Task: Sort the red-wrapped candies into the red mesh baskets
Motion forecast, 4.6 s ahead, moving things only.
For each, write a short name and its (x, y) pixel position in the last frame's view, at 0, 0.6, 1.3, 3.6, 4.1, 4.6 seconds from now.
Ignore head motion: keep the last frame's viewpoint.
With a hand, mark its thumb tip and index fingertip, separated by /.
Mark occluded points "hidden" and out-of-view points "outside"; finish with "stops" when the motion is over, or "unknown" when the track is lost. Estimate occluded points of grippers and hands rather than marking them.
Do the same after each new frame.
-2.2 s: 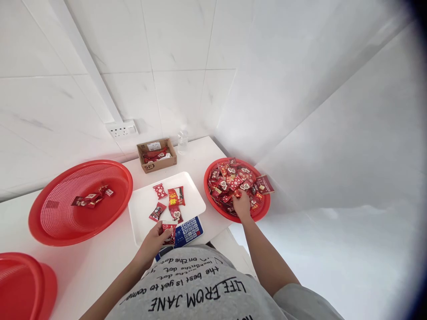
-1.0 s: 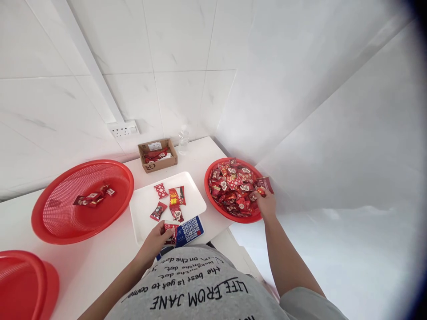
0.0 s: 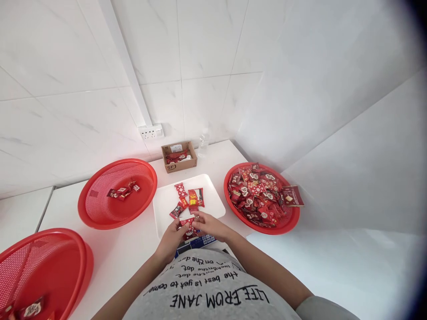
red packet with white edge: (189, 228) (240, 202) (246, 203) stops
left hand: (190, 221)/(191, 218) (184, 207)/(189, 202) (187, 203)/(186, 195) unknown
right hand: (191, 222)/(188, 215) (237, 201)/(239, 195) (243, 203)/(245, 199) stops

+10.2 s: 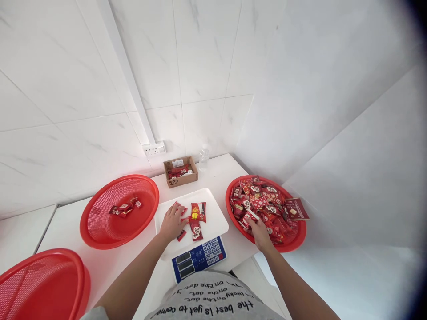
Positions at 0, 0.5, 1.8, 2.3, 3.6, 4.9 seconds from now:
left hand: (185, 218)/(184, 209) (190, 220)/(188, 208) (197, 225)/(193, 207) (197, 225)/(194, 208) (188, 225)/(186, 208) (133, 244)/(135, 246)

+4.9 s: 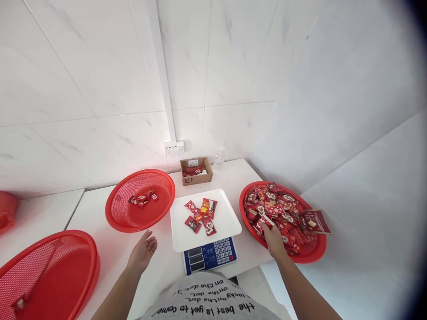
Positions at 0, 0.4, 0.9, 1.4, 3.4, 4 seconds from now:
red mesh basket: (140, 200) (138, 200) (131, 220) (131, 220) (130, 234) (84, 288)
red mesh basket: (45, 281) (45, 281) (45, 281) (40, 287) (45, 275) (87, 214)
left hand: (151, 230)/(152, 233) (139, 225)/(139, 228) (118, 258)/(111, 257) (114, 240)/(84, 241) (98, 241)/(78, 234) (74, 255)/(92, 237)

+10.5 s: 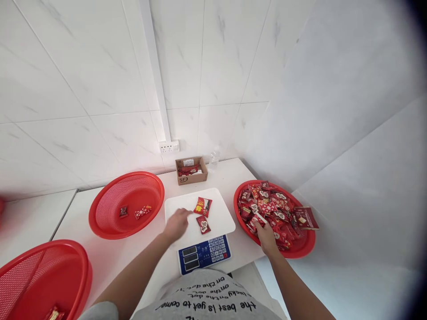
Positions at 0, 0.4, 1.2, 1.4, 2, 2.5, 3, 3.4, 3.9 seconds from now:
red and yellow candy packet: (203, 206) (203, 206) (204, 206) (205, 206) (200, 210) (147, 207) (144, 215) stops
red candy with white logo: (204, 225) (206, 226) (203, 219) (199, 204) (194, 204) (125, 210) (121, 214) (130, 225) (130, 225)
red packet with white edge: (258, 220) (258, 222) (259, 221) (257, 221) (258, 221) (258, 220) (259, 221) (232, 218) (206, 236)
left hand: (183, 218)/(190, 210) (203, 231)/(207, 228) (199, 224)/(203, 216) (197, 208)/(199, 202) (198, 208)/(194, 203) (137, 205)/(134, 204) (122, 211)/(121, 211) (188, 227)/(190, 227) (201, 231)/(204, 242)
right hand: (253, 219)/(254, 218) (254, 220)/(255, 216) (254, 220)/(254, 217) (254, 219)/(254, 217) (254, 219)/(254, 217) (254, 220)/(254, 217) (254, 220)/(255, 216) (230, 219)/(228, 213) (210, 226)/(212, 241)

